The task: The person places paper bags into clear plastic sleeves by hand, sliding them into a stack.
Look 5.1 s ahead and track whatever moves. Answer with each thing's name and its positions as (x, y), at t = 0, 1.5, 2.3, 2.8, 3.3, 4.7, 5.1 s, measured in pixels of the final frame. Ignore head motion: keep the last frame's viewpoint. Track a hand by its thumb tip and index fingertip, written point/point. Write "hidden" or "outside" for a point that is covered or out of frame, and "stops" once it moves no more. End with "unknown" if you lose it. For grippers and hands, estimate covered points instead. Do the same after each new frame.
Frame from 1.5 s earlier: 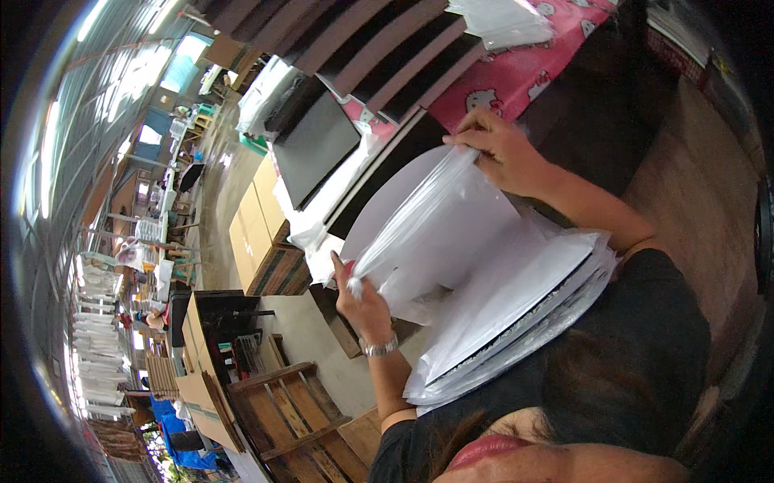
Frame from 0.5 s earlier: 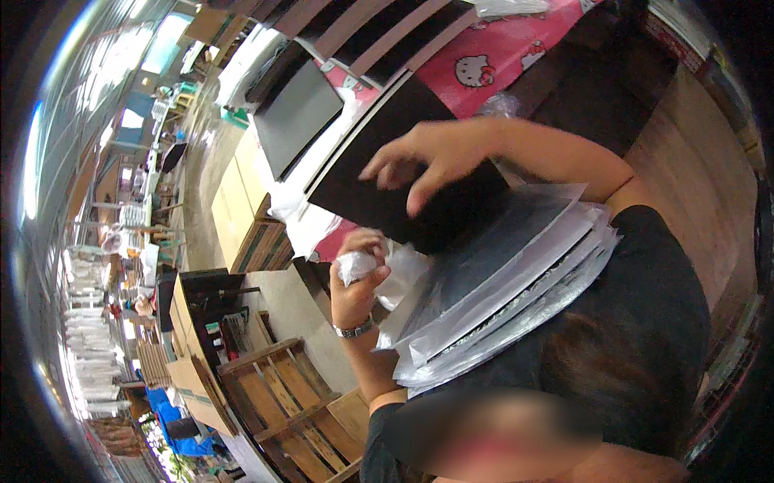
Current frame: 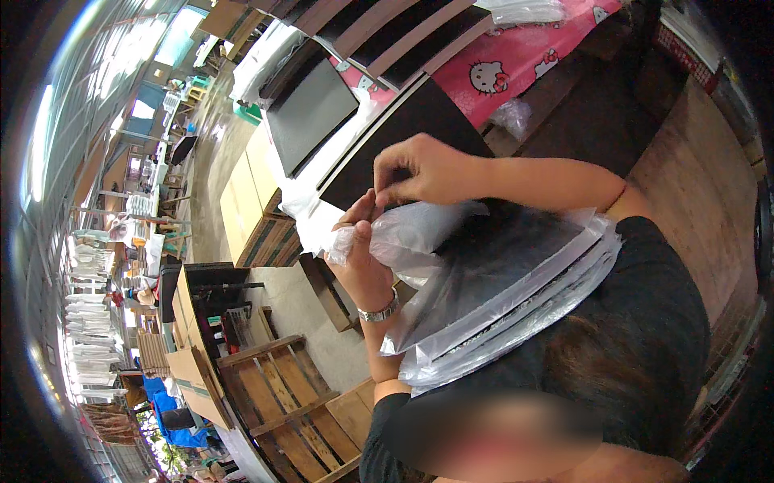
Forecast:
bunch of clear plastic sleeves: (399, 239) (374, 253) (365, 269) (409, 260) (383, 287) (421, 267) (408, 272)
clear plastic sleeve: hidden (396, 247) (384, 258) (397, 227) (384, 288) (437, 188) (427, 181)
left hand: (361, 225)/(358, 200) (311, 246)/(329, 233) (328, 263)/(344, 244) (377, 230)/(369, 235) (336, 250)/(330, 251) (386, 285)/(388, 265) (365, 273)/(379, 238)
right hand: (388, 206)/(383, 194) (443, 251)/(444, 246) (453, 268)/(461, 267) (377, 176)/(377, 180) (375, 208)/(364, 193) (453, 130)/(440, 127) (466, 100)/(430, 79)

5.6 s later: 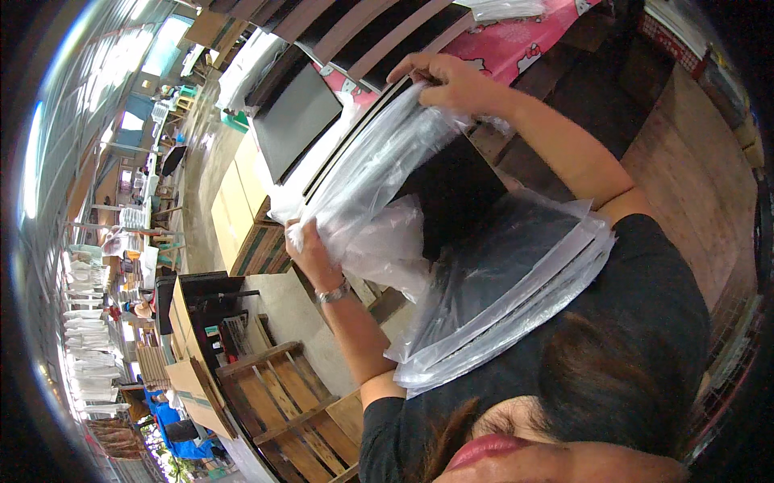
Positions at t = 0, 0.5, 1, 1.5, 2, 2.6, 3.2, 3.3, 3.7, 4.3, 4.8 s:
bunch of clear plastic sleeves: (381, 248) (386, 313) (383, 290) (379, 261) (381, 244) (381, 246) (414, 280) (365, 292) (362, 289) (365, 255) (369, 256)
black and white paper bag: (423, 181) (436, 216) (459, 246) (492, 256) stops
black and white paper bag: hidden (398, 169) (398, 169) (398, 169) (398, 169) (398, 169) (398, 169) (398, 169) (398, 169) (414, 174) (438, 210)
clear plastic sleeve: (375, 163) (428, 216) (459, 246) (492, 256) stops
clear plastic sleeve: hidden hidden hidden hidden (359, 217) (361, 222) (437, 196) (401, 241) (384, 259) (382, 163) (439, 214)
left hand: (309, 227)/(298, 212) (350, 279)/(351, 280) (409, 265)/(411, 263) (372, 270)/(359, 240) (344, 217)/(341, 213) (346, 206)/(341, 214) (348, 280)/(363, 270) (325, 291)/(350, 275) (337, 302)/(342, 279) (305, 231)/(304, 216) (344, 278)/(343, 281)
right hand: (426, 102)/(392, 80) (486, 146)/(473, 143) (513, 185)/(512, 183) (451, 229)/(426, 204) (359, 199)/(362, 192) (352, 170)/(362, 161) (421, 149)/(419, 157) (432, 186)/(435, 189) (436, 181)/(427, 181) (423, 107)/(401, 89) (482, 155)/(469, 150)

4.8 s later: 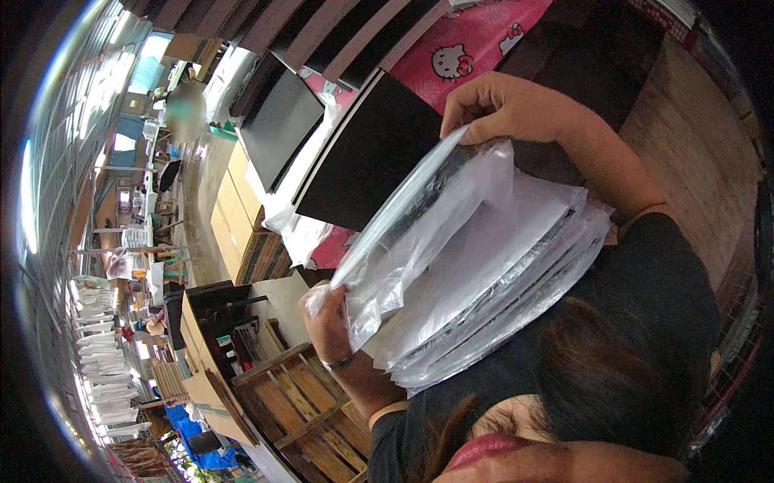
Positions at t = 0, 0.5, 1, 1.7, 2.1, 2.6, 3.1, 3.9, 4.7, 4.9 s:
bunch of clear plastic sleeves: (362, 259) (365, 261) (369, 263) (373, 249) (380, 254) (387, 285) (379, 281) (386, 250) (373, 255) (369, 257)
black and white paper bag: (417, 217) (436, 221) (470, 262) (470, 262) (470, 262) (470, 262) (470, 262) (470, 262) (470, 262) hidden
black and white paper bag: (369, 155) (369, 155) (369, 155) (369, 155) (369, 155) (369, 155) (369, 155) (400, 167) (443, 225) (463, 263)
clear plastic sleeve: (417, 223) (436, 221) (470, 262) (470, 262) (470, 262) (470, 262) (470, 262) (470, 262) (470, 262) hidden
clear plastic sleeve: hidden hidden hidden hidden (340, 248) (329, 252) (362, 262) (346, 180) (443, 225) (463, 263)
left hand: (339, 284)/(339, 288) (410, 267)/(411, 265) (362, 271)/(344, 243) (332, 231)/(329, 223) (337, 215)/(329, 214) (342, 279)/(350, 257) (350, 284)/(359, 269) (321, 237)/(293, 221) (409, 268)/(413, 269) (385, 274)/(387, 272)
right hand: (465, 146)/(451, 142) (507, 172)/(502, 167) (438, 227)/(416, 206) (340, 206)/(348, 198) (339, 180)/(349, 169) (405, 160)/(413, 175) (433, 177)/(432, 178) (421, 104)/(378, 81) (516, 174)/(511, 172) (490, 166)/(484, 170)

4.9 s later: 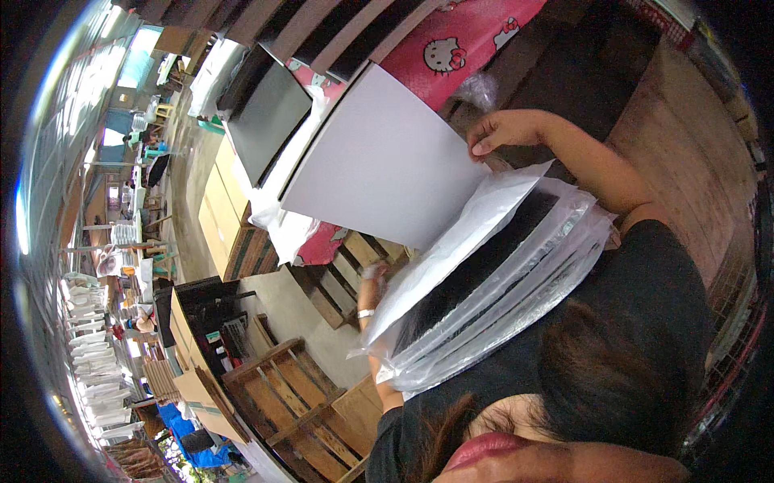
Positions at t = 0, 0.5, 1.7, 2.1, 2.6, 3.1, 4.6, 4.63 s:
bunch of clear plastic sleeves: (361, 249) (350, 253) (350, 238) (373, 240) (356, 260) (394, 265) (374, 263) (373, 268)
black and white paper bag: (385, 159) (385, 159) (385, 159) (385, 159) (385, 159) (385, 159) (390, 186) (394, 193)
clear plastic sleeve: hidden hidden hidden (359, 214) (377, 258) (425, 202) (410, 179) (414, 180)
left hand: (376, 267)/(378, 265) (335, 251)/(310, 219) (313, 230)/(279, 223) (337, 218)/(315, 214) (298, 258)/(308, 245) (353, 275)/(358, 261) (321, 256)/(299, 239) (318, 263)/(300, 248)
right hand: (487, 162)/(480, 166) (374, 224)/(339, 196) (356, 194)/(346, 188) (329, 171)/(339, 171) (414, 242)/(415, 241) (413, 143)/(409, 145) (441, 114)/(410, 92) (445, 119)/(415, 97)

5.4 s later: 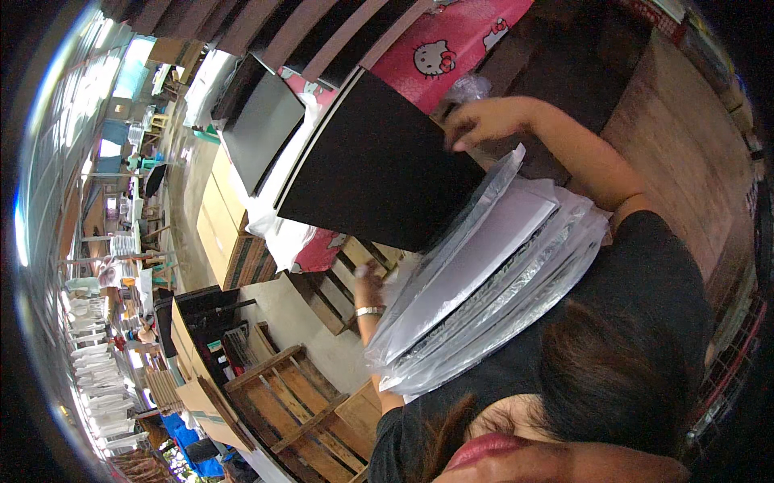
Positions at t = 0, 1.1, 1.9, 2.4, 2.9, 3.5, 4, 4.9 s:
bunch of clear plastic sleeves: (393, 284) (368, 230) (379, 231) (373, 232) (374, 231) (367, 307) (401, 279) (370, 295)
clear plastic sleeve: hidden hidden hidden (346, 226) (346, 210) (383, 296) (391, 207) (370, 240)
left hand: (367, 262)/(371, 261) (330, 211)/(320, 191) (347, 205)/(324, 197) (324, 212)/(316, 223) (324, 194)/(316, 193) (298, 297)/(321, 297) (369, 298)/(358, 272) (290, 314)/(308, 273)
right hand: (462, 156)/(453, 151) (338, 191)/(327, 176) (342, 191)/(337, 180) (338, 175)/(343, 169) (331, 155)/(327, 148) (450, 262)/(448, 252) (388, 111)/(389, 123) (435, 176)/(421, 174)

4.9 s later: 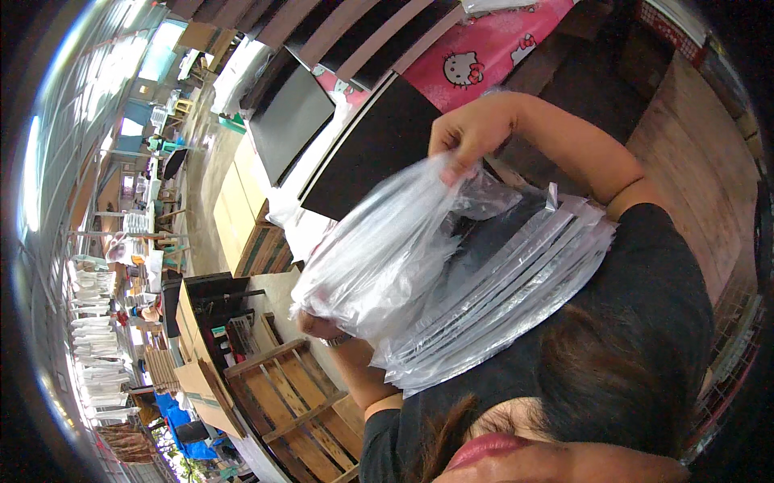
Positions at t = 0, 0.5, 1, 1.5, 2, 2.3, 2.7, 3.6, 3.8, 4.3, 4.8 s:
bunch of clear plastic sleeves: (381, 296) (379, 262) (384, 306) (366, 302) (347, 298) (363, 271) (387, 231) (399, 270) (399, 262) (406, 268) (380, 251)
black and white paper bag: (377, 147) (415, 173) (426, 212) (466, 241) (487, 242) stops
black and white paper bag: hidden hidden (396, 171) (396, 171) (396, 171) (396, 171) (396, 171) (396, 171) (396, 171) (396, 171) (401, 188)
clear plastic sleeve: (387, 235) (355, 163) (419, 198) (467, 241) (487, 242) stops
clear plastic sleeve: hidden hidden hidden hidden hidden hidden hidden (411, 215) (414, 201) (432, 193) (413, 183)
left hand: (301, 309)/(321, 270) (296, 244)/(299, 224) (329, 283)/(331, 280) (420, 273)/(422, 276) (310, 301)/(294, 283) (353, 256)/(332, 220) (351, 218)/(320, 186) (353, 305)/(368, 283) (386, 307)/(381, 282) (362, 319)/(380, 293) (331, 253)/(307, 230)
right hand: (450, 184)/(437, 181) (419, 100)/(384, 81) (470, 148)/(456, 143) (519, 180)/(513, 174) (503, 185)/(501, 183) (473, 136)/(470, 125) (368, 178)/(356, 165) (412, 157)/(416, 167) (433, 151)/(421, 151) (443, 99)/(423, 96) (441, 119)/(415, 99)

